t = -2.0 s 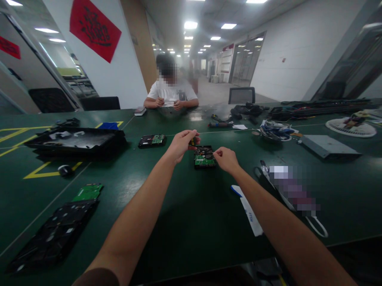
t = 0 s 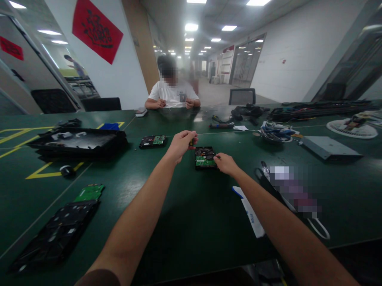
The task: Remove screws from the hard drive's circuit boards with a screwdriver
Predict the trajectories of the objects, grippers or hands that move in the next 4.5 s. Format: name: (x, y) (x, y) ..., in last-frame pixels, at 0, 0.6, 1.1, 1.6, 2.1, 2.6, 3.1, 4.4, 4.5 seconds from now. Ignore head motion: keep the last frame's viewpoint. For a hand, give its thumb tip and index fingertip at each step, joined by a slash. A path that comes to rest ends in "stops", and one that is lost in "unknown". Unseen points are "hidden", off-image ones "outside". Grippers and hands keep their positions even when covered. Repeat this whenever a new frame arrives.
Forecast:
left hand: (197, 131)/(197, 136) (196, 130)/(197, 135) (191, 128)/(192, 132) (191, 128)/(192, 132) (191, 129)/(191, 133) (191, 128)/(191, 133) (189, 127)/(190, 132) (194, 130)/(196, 135) (194, 130)/(196, 135)
right hand: (214, 157)/(215, 159) (214, 155)/(215, 152) (213, 153)/(214, 150) (216, 158)/(216, 150) (221, 158)/(218, 155) (225, 153)/(225, 154) (216, 162)/(216, 163) (201, 171)/(202, 157) (201, 171)/(202, 158)

